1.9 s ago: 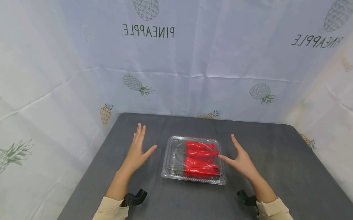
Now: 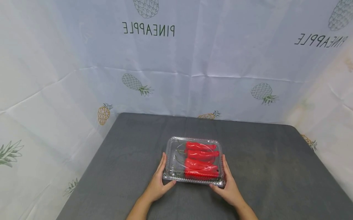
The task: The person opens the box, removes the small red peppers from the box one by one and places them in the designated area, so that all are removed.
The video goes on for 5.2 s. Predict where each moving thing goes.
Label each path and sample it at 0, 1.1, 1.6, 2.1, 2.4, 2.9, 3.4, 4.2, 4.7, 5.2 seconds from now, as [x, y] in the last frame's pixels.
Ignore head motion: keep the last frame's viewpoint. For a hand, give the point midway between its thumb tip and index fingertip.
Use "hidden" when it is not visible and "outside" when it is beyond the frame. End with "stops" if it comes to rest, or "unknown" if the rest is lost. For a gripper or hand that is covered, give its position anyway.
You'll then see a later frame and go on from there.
left hand: [171, 169] [169, 168] [167, 168] [167, 169] [166, 169] [164, 168] stops
right hand: [217, 171] [217, 171] [219, 172] [220, 172] [221, 173] [223, 171] [221, 170] [221, 157] [209, 150] [202, 146]

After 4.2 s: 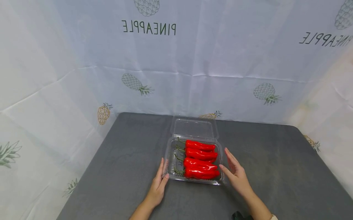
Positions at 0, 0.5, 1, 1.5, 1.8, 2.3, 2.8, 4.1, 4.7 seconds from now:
right hand: [223, 159] [211, 152] [204, 147] [200, 147] [200, 148] [199, 148] [200, 148] [195, 144] [194, 143]

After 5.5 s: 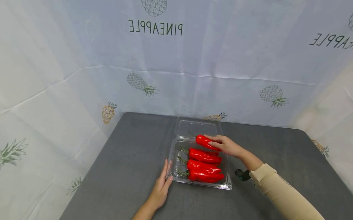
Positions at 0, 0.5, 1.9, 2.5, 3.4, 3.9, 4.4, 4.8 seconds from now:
small red pepper: [208, 143] [215, 138] [231, 127] [229, 130] [231, 131] stops
right hand: [207, 141] [216, 136] [236, 125] [233, 129] [235, 133] [236, 132] stops

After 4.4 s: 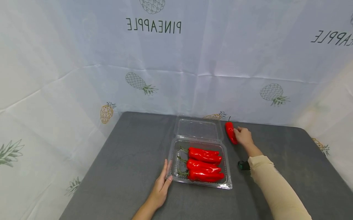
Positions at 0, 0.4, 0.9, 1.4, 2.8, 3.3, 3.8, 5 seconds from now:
right hand: [239, 128] [237, 129] [230, 130] [222, 132] [200, 157] [200, 158] [201, 159] [199, 156]

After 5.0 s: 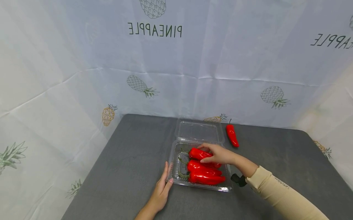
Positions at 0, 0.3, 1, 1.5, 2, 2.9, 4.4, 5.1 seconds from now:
small red pepper: [204, 156] [204, 154] [213, 145] [221, 139] [228, 134] [241, 129] [248, 134] [248, 134]
right hand: [200, 158] [201, 152] [213, 142] [222, 135] [230, 129] [245, 123] [253, 132] [255, 133]

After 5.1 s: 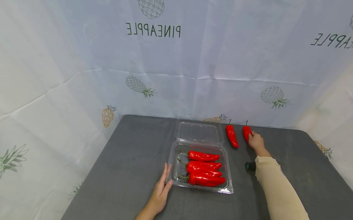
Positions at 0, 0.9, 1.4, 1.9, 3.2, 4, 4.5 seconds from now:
right hand: [255, 134] [250, 130] [243, 132] [233, 135] [211, 156] [200, 171] [200, 171]

